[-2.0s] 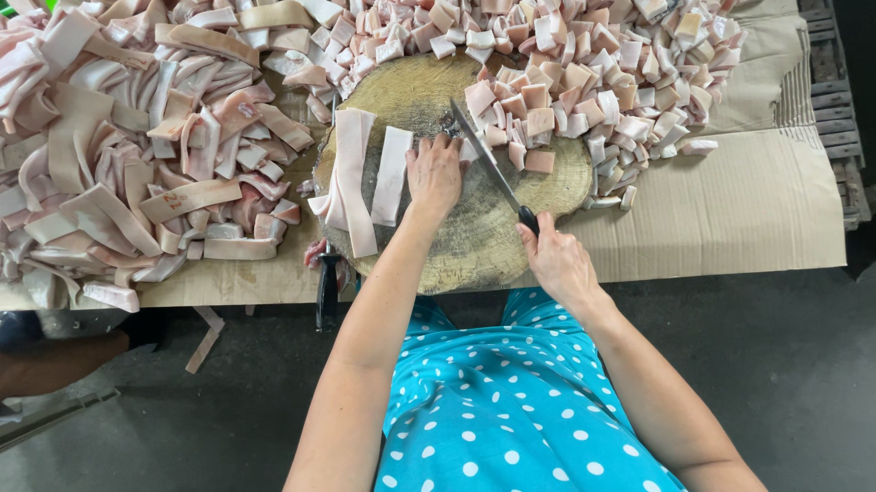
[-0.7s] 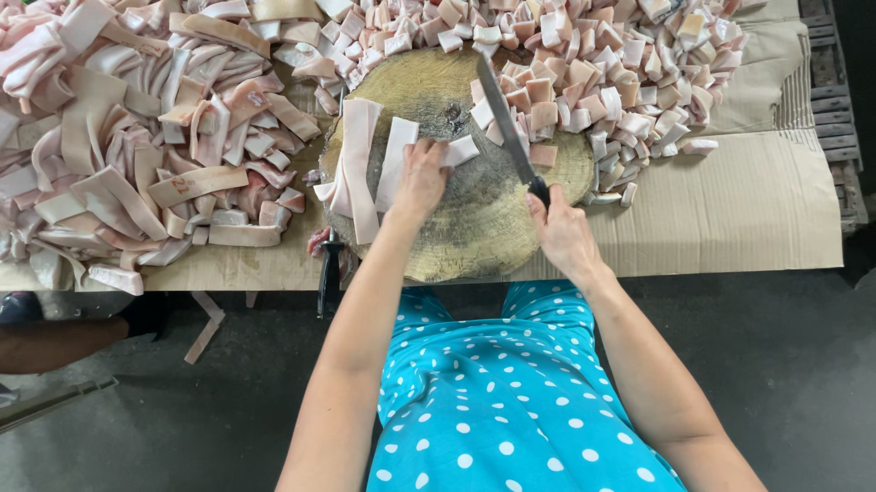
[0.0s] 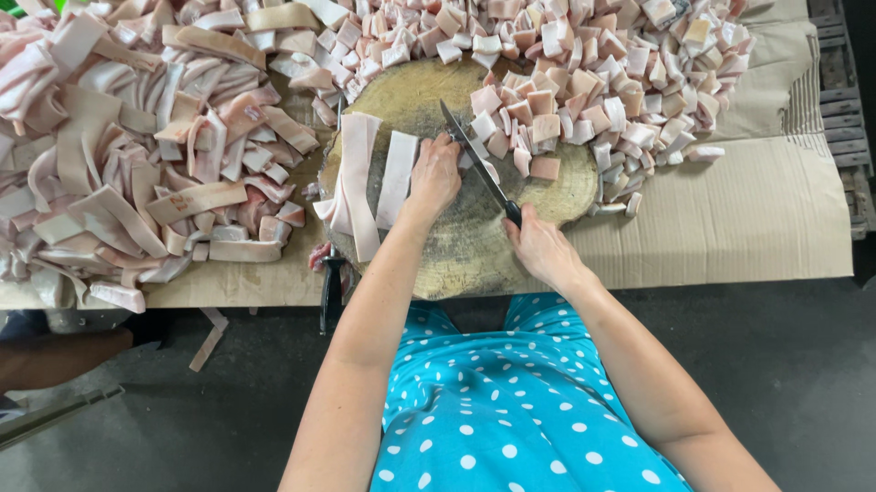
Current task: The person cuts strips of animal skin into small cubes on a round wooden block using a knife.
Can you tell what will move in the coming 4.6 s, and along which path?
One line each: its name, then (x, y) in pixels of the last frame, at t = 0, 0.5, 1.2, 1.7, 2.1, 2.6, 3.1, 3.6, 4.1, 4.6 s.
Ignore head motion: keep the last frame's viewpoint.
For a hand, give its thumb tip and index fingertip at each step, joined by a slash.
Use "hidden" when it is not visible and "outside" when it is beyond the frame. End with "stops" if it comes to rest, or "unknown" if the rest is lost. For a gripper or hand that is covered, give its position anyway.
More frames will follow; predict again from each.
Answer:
black-handled kitchen knife: (483, 168) (474, 135) (488, 188) (465, 152) (454, 126) (490, 182) (528, 123) (519, 72) (528, 142) (517, 148)
flat white skin strip: (396, 178) (396, 178) (396, 178) (396, 178) (396, 178) (396, 178) (396, 178) (402, 169) (407, 161) (452, 148)
left hand: (451, 166)/(458, 156) (451, 176)/(445, 133) (442, 158)/(445, 147) (453, 167)/(453, 151) (452, 163)/(452, 141) (448, 155)/(439, 138) (488, 112)/(472, 82) (435, 107)/(430, 80) (417, 176)/(395, 170) (455, 153)/(435, 126)
right hand: (507, 223)/(526, 219) (493, 172)/(510, 173) (510, 239)/(530, 234) (488, 201)/(506, 197) (475, 166)/(494, 164) (517, 231)/(534, 223) (554, 160)/(577, 151) (542, 124)/(557, 128) (541, 188)/(560, 189) (536, 199)/(555, 203)

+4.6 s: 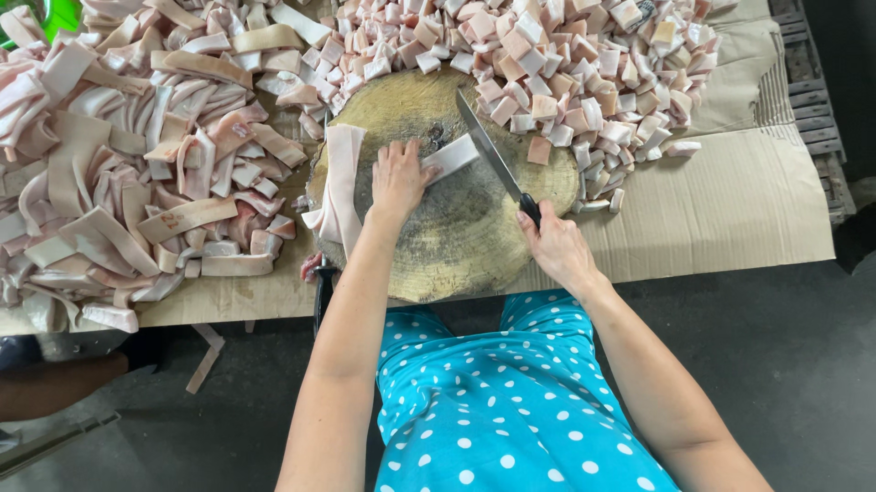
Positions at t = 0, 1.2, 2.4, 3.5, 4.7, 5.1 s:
black-handled kitchen knife: (500, 164) (460, 147) (455, 177) (485, 185) (431, 154) (459, 156)
flat white skin strip: (435, 165) (429, 172) (428, 178) (412, 182) (422, 174) (417, 182)
left hand: (439, 170)/(418, 144) (453, 178)/(453, 162) (436, 184)/(433, 171) (422, 198)/(406, 165) (431, 188)/(430, 167) (409, 193)/(395, 161)
right hand: (520, 213)/(539, 216) (482, 197)/(498, 194) (480, 229)/(498, 221) (505, 234)/(524, 232) (454, 203)/(469, 199) (484, 204)/(499, 202)

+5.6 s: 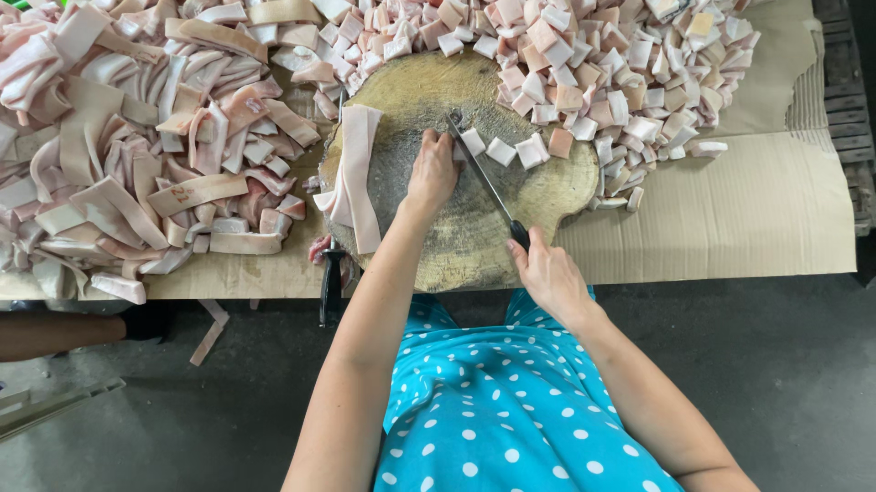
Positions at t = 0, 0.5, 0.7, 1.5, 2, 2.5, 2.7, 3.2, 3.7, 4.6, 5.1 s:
black-handled kitchen knife: (493, 191) (469, 162) (461, 141) (490, 180) (534, 164) (546, 182) (544, 178) (543, 179) (494, 191) (537, 172) (534, 166)
long pale pink skin strip: (356, 178) (356, 178) (356, 178) (356, 178) (356, 178) (356, 178) (356, 178) (356, 178) (356, 178) (363, 150) (465, 183)
left hand: (457, 164)/(447, 144) (458, 172)/(455, 155) (456, 172)/(454, 156) (435, 161)/(439, 137) (452, 155)/(462, 136) (493, 145)/(487, 132) (488, 141)/(486, 132) (479, 143)/(484, 125) (328, 142)/(322, 125) (381, 136)/(357, 108) (441, 213)/(422, 189)
right hand: (510, 244)/(533, 242) (490, 215)/(508, 212) (479, 189)/(497, 187) (512, 231)/(529, 228) (546, 219)/(565, 223) (559, 234)/(574, 239) (558, 233)/(572, 238) (556, 233)/(569, 242) (518, 236)/(534, 239) (549, 221)/(566, 220) (547, 218)/(566, 220)

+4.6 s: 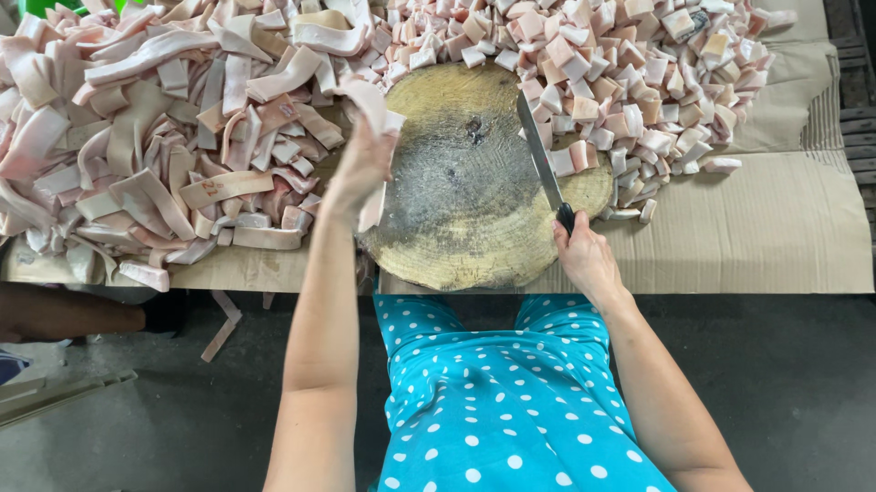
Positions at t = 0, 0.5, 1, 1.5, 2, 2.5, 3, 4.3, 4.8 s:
black-handled kitchen knife: (546, 174) (543, 167) (543, 172) (530, 164) (521, 191) (501, 140) (512, 148) (524, 186) (507, 162)
long pale pink skin strip: (375, 144) (473, 181) (453, 176) (451, 177) (443, 184) (444, 188) (456, 180) (458, 172) (467, 171)
left hand: (393, 131)/(371, 103) (449, 211)/(432, 186) (420, 189)/(417, 174) (490, 163)/(486, 145) (482, 160)/(488, 149) (482, 164)/(492, 156) (460, 194)/(453, 163) (471, 161)/(480, 152) (478, 164)/(488, 157)
right hand: (555, 223)/(573, 222) (554, 219)/(573, 222) (560, 232)/(572, 219) (547, 215)/(561, 222) (542, 247)/(559, 250) (520, 193)/(535, 194) (531, 198)/(547, 199) (545, 246)/(563, 245) (524, 213)/(542, 211)

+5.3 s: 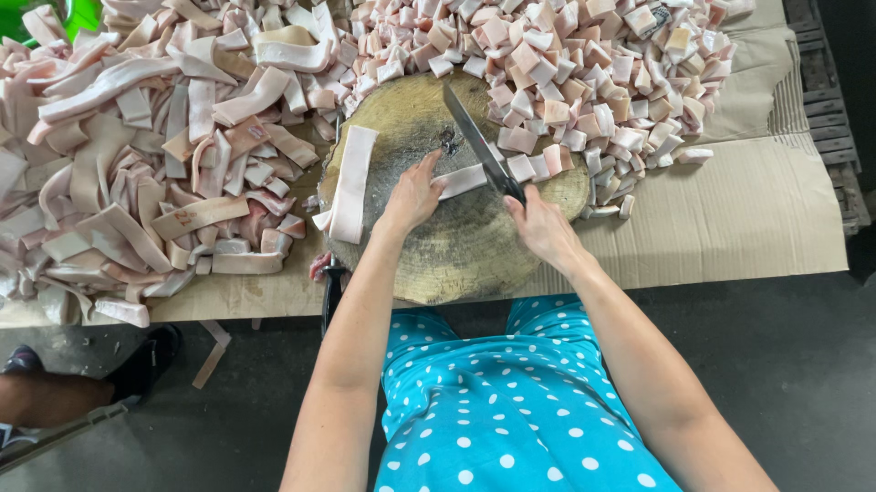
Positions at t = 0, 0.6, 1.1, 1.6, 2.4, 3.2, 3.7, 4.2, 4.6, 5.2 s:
black-handled kitchen knife: (486, 154) (493, 192) (477, 180) (455, 144) (485, 187) (459, 145) (489, 179) (492, 181) (483, 195) (468, 149)
long pale pink skin strip: (448, 184) (441, 170) (443, 178) (439, 172) (446, 170) (453, 177) (442, 177) (453, 162) (452, 170) (451, 170)
left hand: (446, 177)/(439, 144) (445, 164)/(451, 151) (441, 167)/(454, 160) (440, 176)/(448, 151) (442, 165)/(448, 154) (446, 171)/(460, 160) (432, 186)/(432, 162) (444, 165)/(445, 153) stops
right hand: (509, 197)/(525, 199) (517, 244)/(536, 243) (502, 229)/(520, 227) (478, 195)/(499, 190) (510, 241)/(529, 239) (482, 197)/(501, 194) (512, 221)/(531, 222) (515, 235)/(534, 233) (509, 249)/(528, 247) (489, 196)/(502, 195)

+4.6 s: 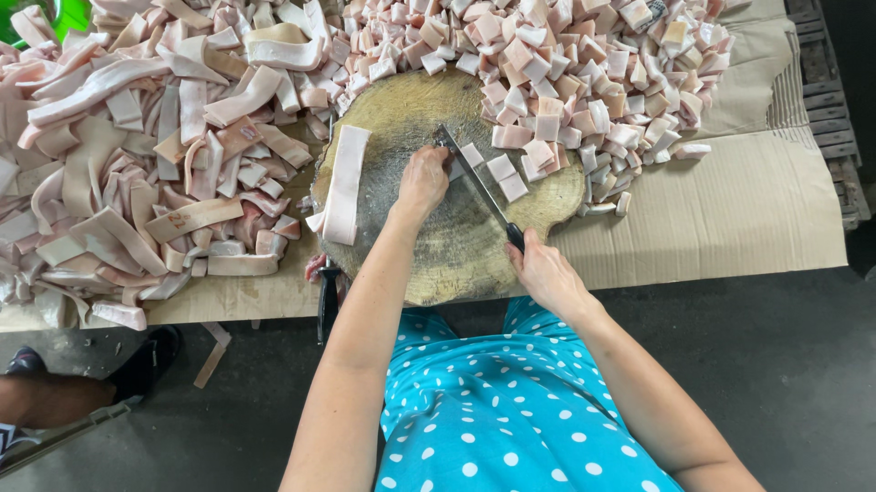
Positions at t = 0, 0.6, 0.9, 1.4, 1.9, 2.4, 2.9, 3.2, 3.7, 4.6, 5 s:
black-handled kitchen knife: (483, 193) (468, 147) (491, 164) (490, 212) (462, 166) (486, 163) (471, 188) (499, 171) (501, 168) (499, 168) (506, 175)
long pale pink skin strip: (345, 184) (345, 184) (345, 184) (345, 184) (345, 184) (345, 184) (352, 180) (345, 186) (326, 174) (432, 194) (433, 191)
left hand: (436, 164)/(447, 156) (445, 161)/(444, 151) (444, 168)/(439, 153) (442, 166)/(441, 161) (445, 172)/(451, 163) (445, 156)/(451, 150) (375, 192)/(332, 164) (359, 201)/(336, 189) (340, 164)/(323, 126) (414, 197)/(389, 192) (454, 192)/(436, 165)
right hand: (510, 247)/(528, 245) (489, 194)/(502, 193) (512, 216)/(528, 210) (515, 266)/(535, 262) (486, 217)/(504, 214) (511, 205)/(529, 204) (495, 229)/(514, 227) (520, 221)/(540, 219) (519, 220)/(537, 221) (518, 222)/(538, 222) (528, 224)/(546, 225)

